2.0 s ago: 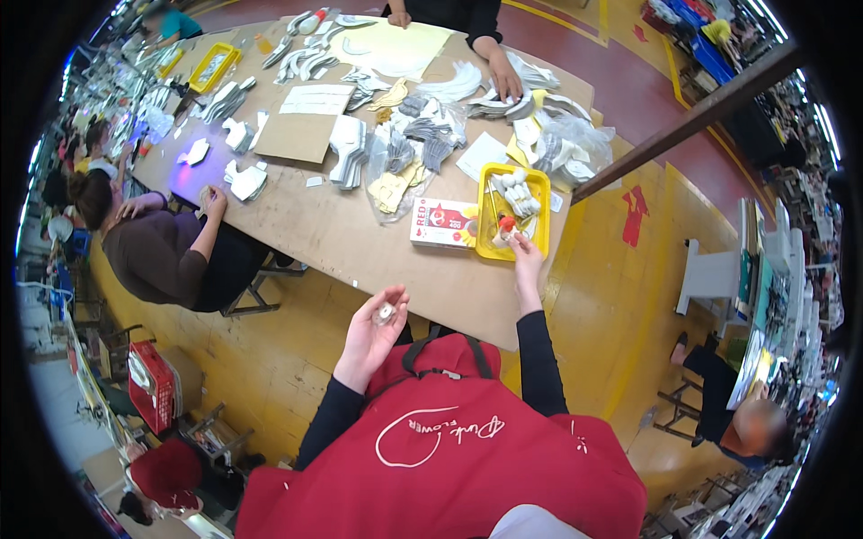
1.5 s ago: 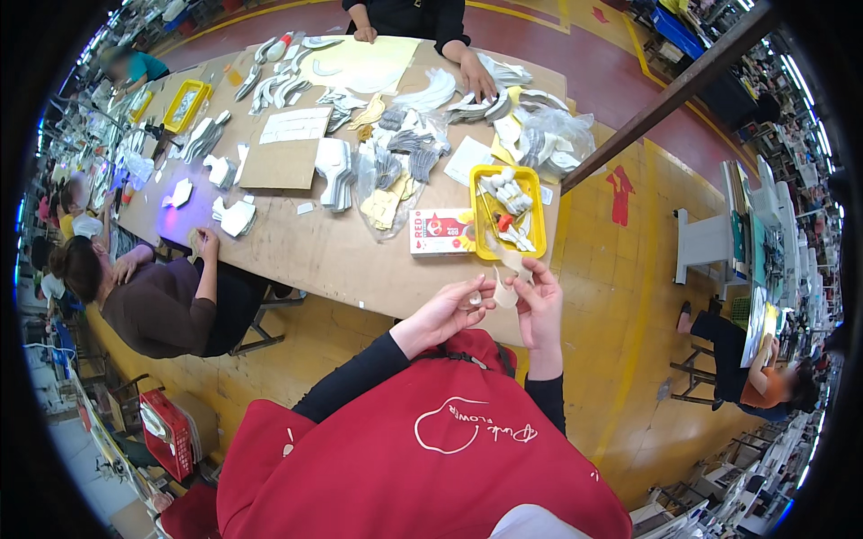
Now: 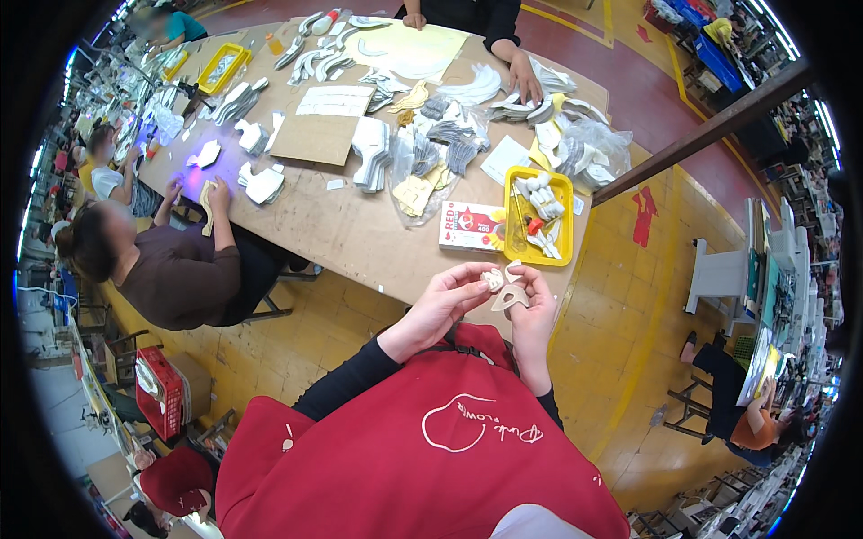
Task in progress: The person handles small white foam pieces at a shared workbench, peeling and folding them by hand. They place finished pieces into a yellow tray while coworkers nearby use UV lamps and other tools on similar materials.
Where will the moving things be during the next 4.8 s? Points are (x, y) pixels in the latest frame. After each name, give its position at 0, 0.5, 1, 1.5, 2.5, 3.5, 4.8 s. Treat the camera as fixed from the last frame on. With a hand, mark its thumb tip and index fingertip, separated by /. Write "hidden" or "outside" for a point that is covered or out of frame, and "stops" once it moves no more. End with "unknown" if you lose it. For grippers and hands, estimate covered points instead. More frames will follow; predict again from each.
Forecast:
small white oval piece: (492, 279) (478, 277) (472, 274) (470, 291) (462, 265) stops
curved beige cutout piece: (511, 291) (503, 280) (490, 283) (481, 297) (491, 281) (481, 284) (472, 294)
left hand: (483, 282)/(494, 265) (470, 277)/(478, 270) (463, 269)/(474, 263) (464, 281)/(480, 282) (453, 263)/(467, 252) (461, 260)/(477, 257) (457, 256)/(461, 254)
right hand: (506, 292)/(509, 270) (510, 282)/(508, 266) (500, 286)/(497, 273) (497, 302)/(490, 295) (503, 277)/(501, 271) (483, 280)/(484, 261) (480, 281)/(485, 284)

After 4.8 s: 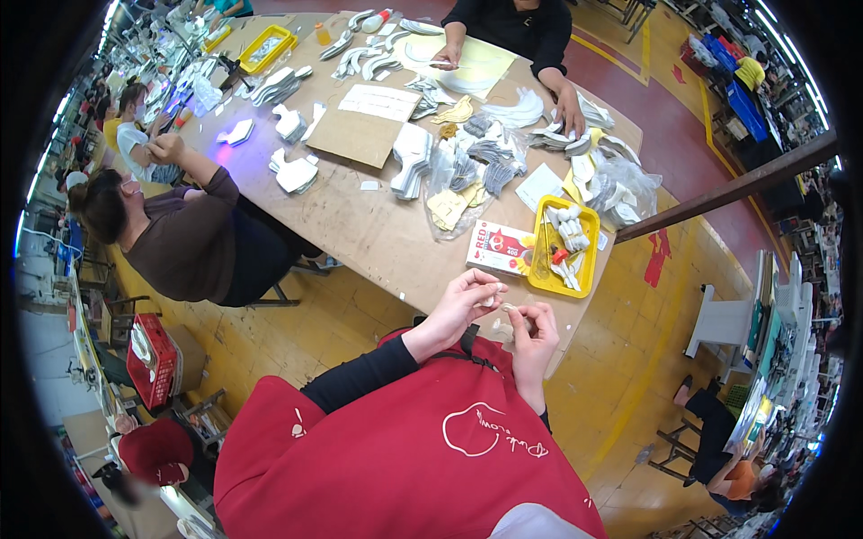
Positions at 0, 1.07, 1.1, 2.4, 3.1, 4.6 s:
small white oval piece: (500, 299) (513, 314) (513, 314) (498, 308) (486, 301) (495, 299)
curved beige cutout piece: (504, 325) (501, 329) (501, 329) (612, 465) (606, 497) hidden
left hand: (494, 286)/(497, 283) (504, 315)/(510, 317) (504, 315)/(510, 317) (495, 307)/(492, 308) (480, 302)/(479, 307) (489, 304)/(493, 307)
right hand: (512, 312)/(516, 315) (511, 317)/(531, 292) (511, 317)/(531, 292) outside unknown

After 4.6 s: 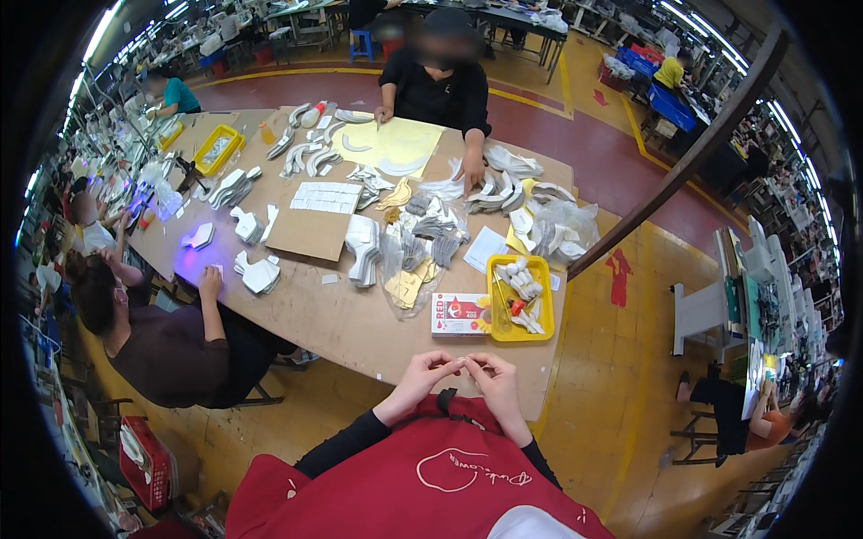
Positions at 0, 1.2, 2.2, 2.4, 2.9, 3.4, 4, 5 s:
curved beige cutout piece: hidden (456, 369) (442, 388) (445, 383) (455, 381) (464, 382) (458, 374) (454, 383)
left hand: (458, 365)/(463, 367) (448, 382)/(446, 382) (437, 391)/(437, 392) (441, 386)/(442, 388) (446, 383)/(444, 384) (451, 368)/(444, 366) (447, 365)/(444, 366) (450, 378)/(449, 379)
right hand: (468, 365)/(465, 358) (477, 350)/(473, 348) (462, 367)/(461, 365) (454, 380)/(453, 378) (463, 378)/(462, 376) (471, 375)/(469, 375) (468, 373)/(463, 369) (458, 375)/(458, 372)

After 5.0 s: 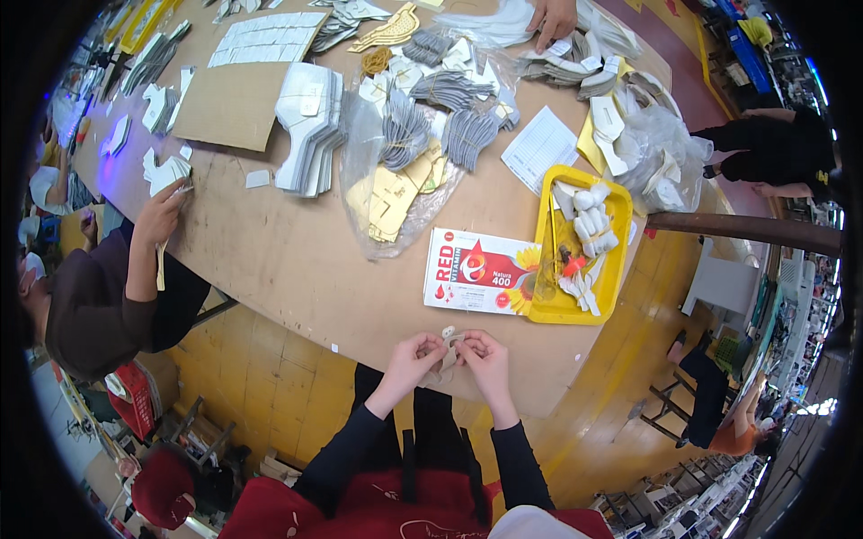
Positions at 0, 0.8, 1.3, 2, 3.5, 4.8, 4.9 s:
curved beige cutout piece: (449, 356) (441, 354) (425, 350) (422, 353) (448, 353) stops
left hand: (445, 349)/(443, 346) (439, 346)/(442, 345) (414, 329)/(413, 332) (410, 330)/(414, 331) (442, 341)/(432, 344) stops
right hand: (458, 344)/(457, 337) (477, 336)/(473, 324) (601, 266)/(593, 259) (476, 352)/(479, 354) (463, 324)/(466, 321) stops

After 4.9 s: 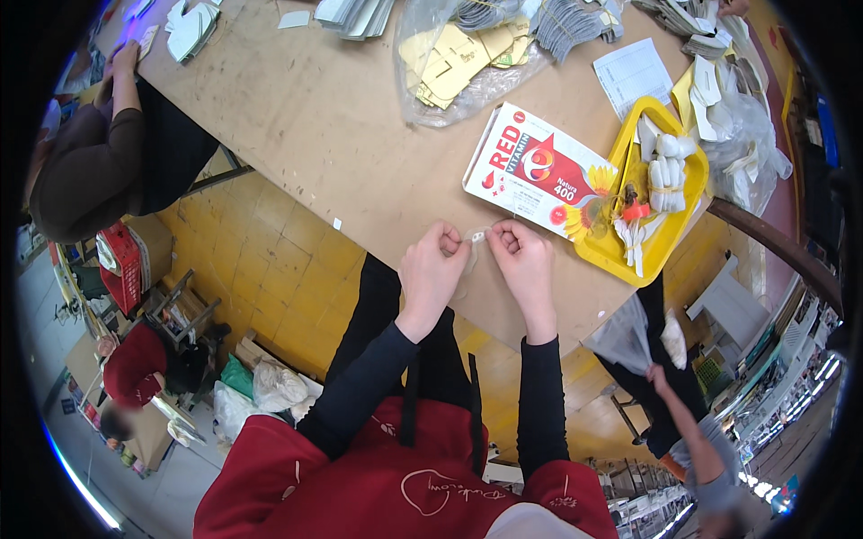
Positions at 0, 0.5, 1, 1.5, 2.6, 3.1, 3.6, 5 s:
left hand: (466, 242)/(453, 246) (465, 245)/(454, 248) (464, 244)/(452, 249) (464, 246)/(452, 252) (466, 239)/(451, 249) (464, 239)/(450, 249) (464, 236)/(449, 245) (470, 228)/(459, 226)
right hand: (493, 236)/(499, 233) (482, 248)/(480, 262) (480, 245)/(478, 261) (480, 247)/(476, 263) (479, 247)/(478, 264) (484, 245)/(478, 260) stops

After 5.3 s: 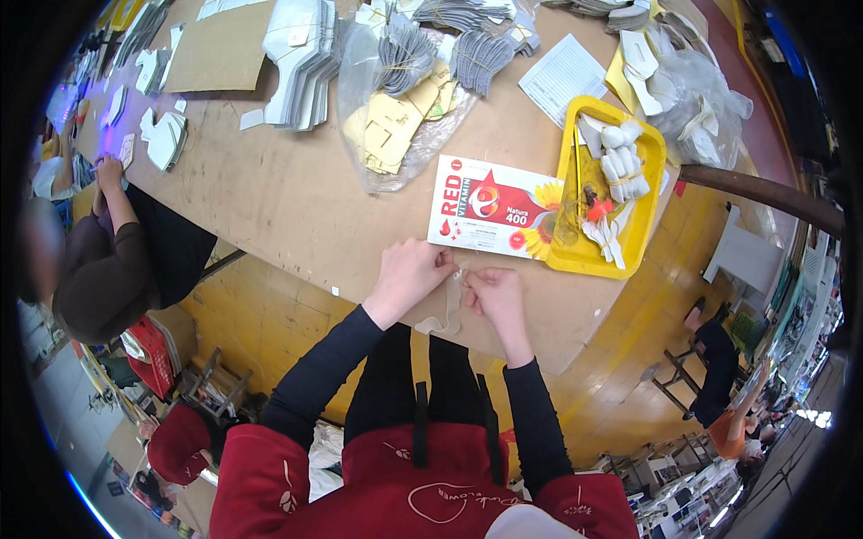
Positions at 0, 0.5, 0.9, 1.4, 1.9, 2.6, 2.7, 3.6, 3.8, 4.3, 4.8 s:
curved beige cutout piece: (452, 303) (452, 302) (453, 303) (453, 303) (453, 302) (455, 308) (454, 308) (444, 292) (434, 281) (348, 419) (388, 453)
left hand: (451, 267)/(443, 267) (453, 266)/(446, 264) (452, 267)/(447, 260) (444, 275)/(435, 265) (446, 273)/(436, 264) (447, 277)/(436, 272) (447, 277)/(436, 272) (439, 282)/(435, 278) (398, 294)/(405, 295) (316, 425)/(340, 416) (347, 470)/(358, 454)
right hand: (468, 274)/(465, 288) (467, 278)/(466, 291) (468, 275)/(466, 290) (469, 272)/(468, 287) (468, 270)/(469, 284) (475, 279)/(481, 291) (474, 280)/(479, 293) (454, 280)/(469, 272) (433, 272)/(445, 268) (352, 416)/(356, 405) (406, 454)/(413, 449)

